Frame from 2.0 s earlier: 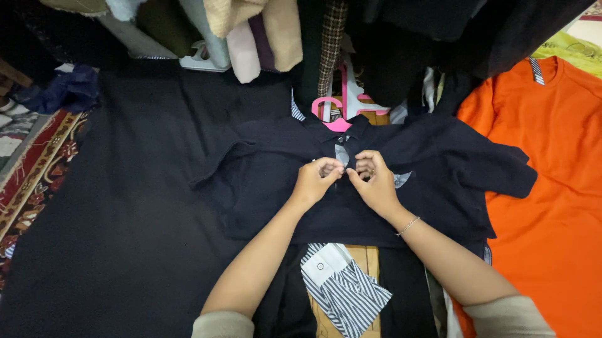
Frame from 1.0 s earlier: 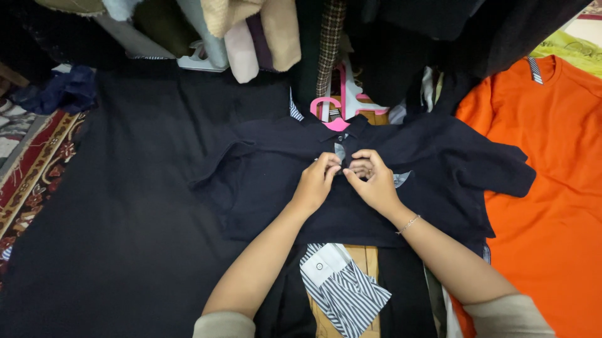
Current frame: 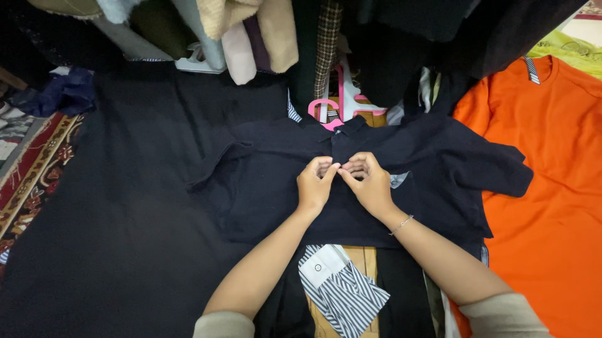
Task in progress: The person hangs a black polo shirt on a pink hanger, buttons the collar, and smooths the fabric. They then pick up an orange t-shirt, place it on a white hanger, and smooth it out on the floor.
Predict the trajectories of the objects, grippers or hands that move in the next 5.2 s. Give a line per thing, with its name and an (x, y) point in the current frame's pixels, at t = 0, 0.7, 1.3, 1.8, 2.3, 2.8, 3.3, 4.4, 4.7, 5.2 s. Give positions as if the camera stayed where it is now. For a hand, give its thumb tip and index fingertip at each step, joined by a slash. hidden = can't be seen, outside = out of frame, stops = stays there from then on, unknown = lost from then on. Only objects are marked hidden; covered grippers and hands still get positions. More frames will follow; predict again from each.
left hand: (336, 165)/(332, 160) (330, 154)/(326, 151) (321, 159)/(331, 137) (323, 163)/(327, 155) (324, 169)/(324, 165) (330, 165)/(327, 165) (331, 164)/(330, 165) (332, 169)/(335, 161) (337, 172)/(334, 163) (277, 142)/(276, 126)
right hand: (341, 171)/(352, 161) (344, 169)/(358, 165) (335, 189)/(341, 183) (335, 180)/(341, 176) (350, 163)/(327, 158) (337, 171)/(337, 174) (337, 165)/(338, 163) (340, 167)/(343, 167) (341, 164)/(345, 162) (373, 151)/(377, 131)

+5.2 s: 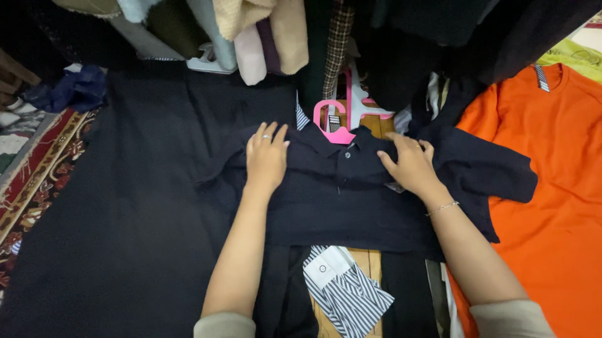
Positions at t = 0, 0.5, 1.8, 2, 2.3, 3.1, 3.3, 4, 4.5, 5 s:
pink hanger: (339, 135) (351, 126) (348, 130) (347, 131) (346, 132) (353, 131) stops
left hand: (285, 143)/(285, 127) (280, 144)/(272, 127) (339, 154)/(345, 135) (338, 156)/(350, 134) (342, 148)/(352, 132) (345, 153)/(354, 143) (346, 153)/(352, 145) (344, 149)/(345, 140) (341, 144)/(343, 137) (352, 162)/(354, 158)
right hand: (381, 154)/(385, 135) (416, 143)/(416, 134) (362, 152)/(354, 133) (359, 154)/(351, 133) (358, 152)/(358, 149) (361, 150)/(358, 148) (360, 150)/(357, 148) (358, 152)/(358, 152) (360, 168)/(357, 162) (362, 165)/(360, 160)

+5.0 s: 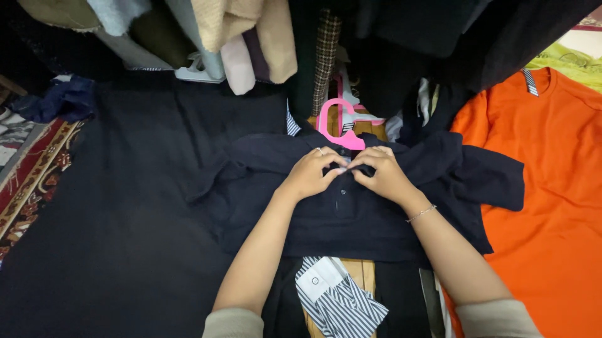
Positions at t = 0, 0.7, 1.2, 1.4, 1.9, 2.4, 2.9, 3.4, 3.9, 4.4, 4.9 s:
left hand: (342, 170)/(344, 166) (342, 169)/(340, 167) (342, 165)/(341, 164) (342, 165)/(341, 163) (341, 166)/(340, 164) (340, 160)/(340, 159) (335, 160)/(334, 159) (332, 155)/(329, 153) (334, 156)/(331, 155) (344, 168)/(352, 153) (345, 174)/(349, 154)
right hand: (353, 173)/(350, 168) (348, 173)/(347, 164) (350, 169)/(349, 164) (349, 167)/(349, 165) (349, 168)/(346, 164) (352, 164)/(346, 163) (352, 166)/(347, 164) (339, 186)/(339, 166) (349, 181)/(347, 178) (355, 175)/(351, 170) (352, 172)/(348, 163)

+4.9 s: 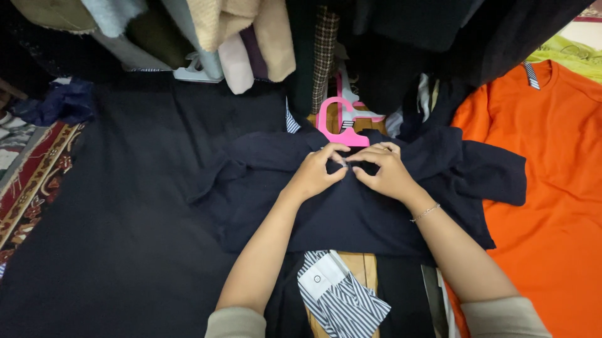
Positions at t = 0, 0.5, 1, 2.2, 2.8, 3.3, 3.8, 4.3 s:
left hand: (346, 172)/(350, 151) (346, 167)/(352, 158) (347, 167)/(351, 161) (341, 163)/(350, 150) (342, 162)/(352, 153) (342, 155)/(344, 155) (261, 132)/(260, 124) (219, 195)/(201, 171)
right hand: (353, 169)/(349, 161) (355, 168)/(353, 156) (354, 167)/(351, 157) (351, 161)/(352, 158) (353, 161)/(349, 158) (364, 161)/(367, 133) (395, 184)/(395, 139) (389, 181)/(395, 139)

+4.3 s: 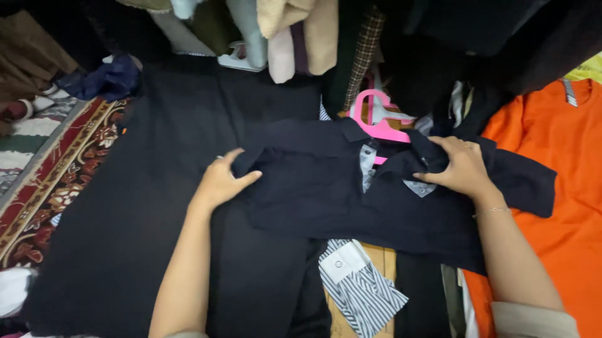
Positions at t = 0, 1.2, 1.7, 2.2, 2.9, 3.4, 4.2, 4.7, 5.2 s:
black polo shirt: (369, 192) (248, 129) (233, 152) (223, 157) (236, 164) (230, 167) (217, 197) (213, 207) (219, 198)
pink hanger: (380, 131) (254, 68) (240, 66) (229, 60) (235, 59) stops
left hand: (258, 173)/(241, 150) (195, 149)/(191, 150) (148, 140)/(147, 136) (96, 174)/(103, 164) (111, 170)/(99, 170) (151, 239)/(114, 220) (29, 272)/(12, 241) (45, 297)/(43, 263) (64, 211)/(57, 213)
right hand: (418, 178)/(429, 139) (268, 105)/(281, 79) (265, 95)/(279, 80) (257, 93)/(274, 72) (290, 143)/(290, 135) (313, 225)/(326, 219) (299, 251)/(292, 227) (292, 311)/(280, 299) (313, 175)/(309, 163)

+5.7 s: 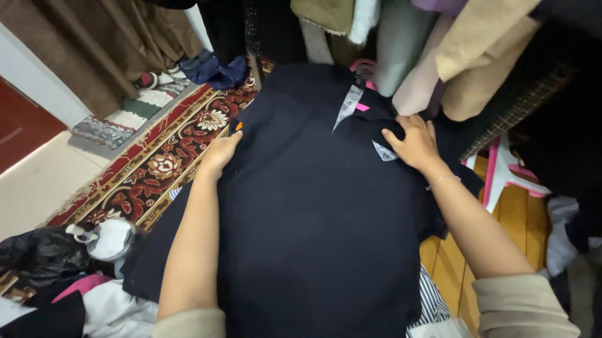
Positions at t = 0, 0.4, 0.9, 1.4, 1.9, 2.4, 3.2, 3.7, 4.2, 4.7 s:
black polo shirt: (322, 207) (323, 193) (325, 191) (326, 190) (324, 190) (323, 188) (325, 189) (320, 208) stops
left hand: (247, 133)/(243, 141) (241, 122)/(229, 105) (234, 126)/(228, 117) (230, 132)/(235, 116) (233, 128)/(232, 117) (307, 139)/(311, 119) (317, 149)/(319, 132) (317, 149)/(320, 132) (337, 169)/(354, 157) (413, 206)/(417, 181)
right hand: (384, 132)/(395, 120) (382, 118)/(396, 108) (379, 114)/(395, 108) (377, 106)/(402, 95) (370, 110)/(401, 101) (392, 89)/(409, 86) (391, 101)/(413, 95) (361, 145)/(371, 125) (413, 185)/(406, 175) (465, 203)/(473, 211)

